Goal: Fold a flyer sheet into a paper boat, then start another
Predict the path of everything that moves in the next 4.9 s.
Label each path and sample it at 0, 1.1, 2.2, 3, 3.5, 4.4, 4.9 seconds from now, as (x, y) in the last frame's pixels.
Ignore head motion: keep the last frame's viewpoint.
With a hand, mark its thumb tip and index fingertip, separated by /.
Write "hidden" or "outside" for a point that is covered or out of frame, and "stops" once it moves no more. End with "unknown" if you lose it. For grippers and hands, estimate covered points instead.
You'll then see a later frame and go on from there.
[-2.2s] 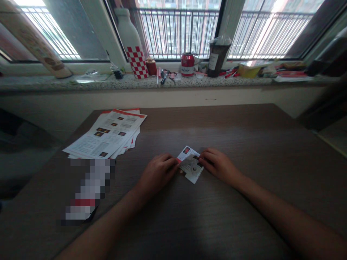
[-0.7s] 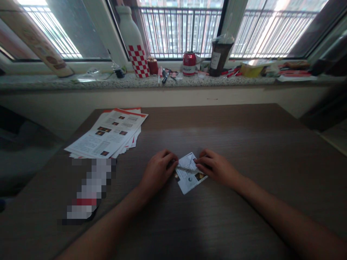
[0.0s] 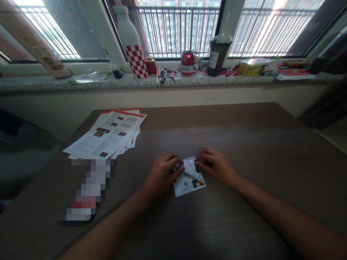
folded flyer sheet: (189, 177) (189, 178) (193, 171) stops
left hand: (183, 168)/(184, 166) (184, 168)/(185, 166) (189, 183)/(188, 165) (188, 183)/(189, 163) (188, 183)/(190, 163) (188, 181)/(192, 163) (188, 183)/(193, 165)
right hand: (196, 164)/(196, 164) (195, 162)/(198, 160) (200, 158)/(202, 157) (201, 158)/(202, 157) (201, 158)/(199, 158) stops

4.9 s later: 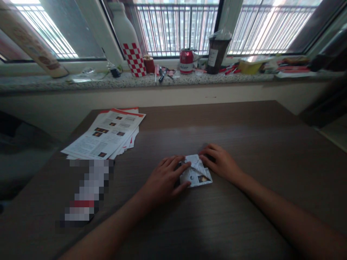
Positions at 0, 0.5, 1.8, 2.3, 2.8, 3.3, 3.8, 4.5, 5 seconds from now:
left hand: (188, 183)/(192, 164) (181, 168)/(186, 165) (180, 162)/(180, 161) (181, 163)/(186, 160) (191, 181)/(196, 167) (190, 181)/(196, 167) (190, 181)/(196, 169) (191, 190)/(197, 168) (191, 187)/(195, 167)

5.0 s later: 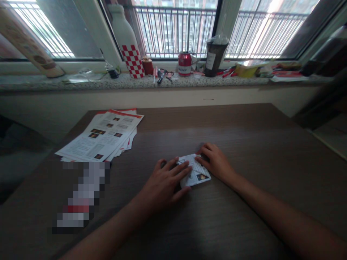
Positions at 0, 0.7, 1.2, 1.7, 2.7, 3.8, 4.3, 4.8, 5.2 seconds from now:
folded flyer sheet: (193, 170) (181, 162) (178, 162) (177, 163) (177, 163) (177, 162) (177, 164) stops
left hand: (190, 189)/(193, 169) (183, 175)/(183, 163) (180, 176)/(185, 163) (178, 180)/(187, 167) (179, 176)/(187, 168) (179, 181)/(190, 173) (179, 181)/(187, 167) (179, 181)/(184, 162) (177, 180)/(185, 165)
right hand: (196, 158)/(197, 156) (199, 165)/(195, 161) (198, 170)/(190, 167) (201, 177)/(190, 174) (200, 183)/(189, 177) (201, 184)/(191, 178) (200, 184)/(191, 179) (200, 181)/(192, 177) (201, 177)/(193, 173)

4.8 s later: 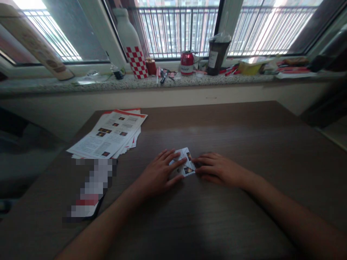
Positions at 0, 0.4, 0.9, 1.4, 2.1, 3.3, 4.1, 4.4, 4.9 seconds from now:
folded flyer sheet: (182, 163) (182, 162) (183, 162) (182, 161) (181, 164) (193, 176) (192, 173) (192, 172) (189, 173)
left hand: (182, 178)/(187, 160) (180, 177)/(187, 163) (181, 177)/(187, 161) (180, 169)/(186, 156) (171, 155)/(171, 154) (182, 160)/(179, 161) (181, 158)/(182, 159) (178, 157)/(183, 157) (182, 159)/(181, 160)
right hand: (203, 179)/(195, 175) (203, 175)/(196, 170) (201, 175)/(193, 167) (198, 178)/(190, 164) (196, 178)/(188, 171) (199, 158)/(199, 160) (200, 157)/(199, 159) (201, 156)/(201, 157) (197, 158)/(197, 159)

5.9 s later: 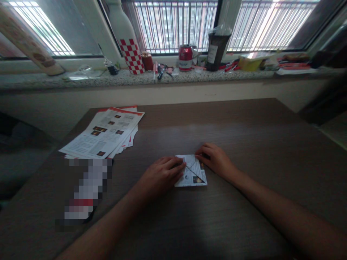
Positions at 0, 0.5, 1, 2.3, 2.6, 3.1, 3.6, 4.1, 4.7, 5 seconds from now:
folded flyer sheet: (190, 170) (191, 170) (191, 170) (190, 169) (190, 170) (190, 170) (189, 170) (190, 170) (192, 165) (191, 157)
left hand: (182, 175)/(189, 167) (184, 180)/(189, 166) (184, 184)/(191, 168) (184, 180)/(190, 165) (184, 180)/(190, 166) (185, 182)/(191, 167) (185, 183)/(191, 168) (184, 183)/(191, 167) (184, 186)/(186, 161) (175, 174)/(184, 161)
right hand: (196, 156)/(197, 158) (196, 156)/(196, 158) (197, 156)/(197, 157) (199, 193)/(190, 170) (204, 204)/(194, 174) (206, 207)/(195, 177) (194, 183)/(189, 157) (195, 183)/(190, 158) (202, 177)/(194, 167) (206, 168)/(198, 165)

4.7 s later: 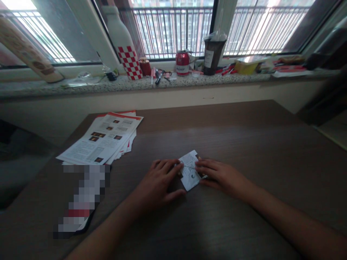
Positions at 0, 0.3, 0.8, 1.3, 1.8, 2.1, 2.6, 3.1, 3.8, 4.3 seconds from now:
folded flyer sheet: (191, 170) (190, 162) (191, 160) (192, 163) (191, 169) (192, 172) (192, 171) (193, 175) (193, 176) (189, 176)
left hand: (183, 192)/(186, 166) (175, 179)/(183, 165) (170, 164)/(174, 161) (175, 164)/(176, 163) (176, 168)/(179, 167) (176, 168)/(177, 170) (176, 169)/(177, 170) (178, 175)/(183, 169) (178, 175)/(182, 174) (174, 171)/(183, 169)
right hand: (202, 182)/(194, 171) (206, 172)/(197, 170) (208, 171)/(205, 164) (206, 160)/(202, 159) (205, 164)/(204, 165) (204, 165)/(205, 166) (203, 169)/(201, 165) (204, 170)/(200, 167) (203, 174)/(198, 168) (201, 183)/(195, 174)

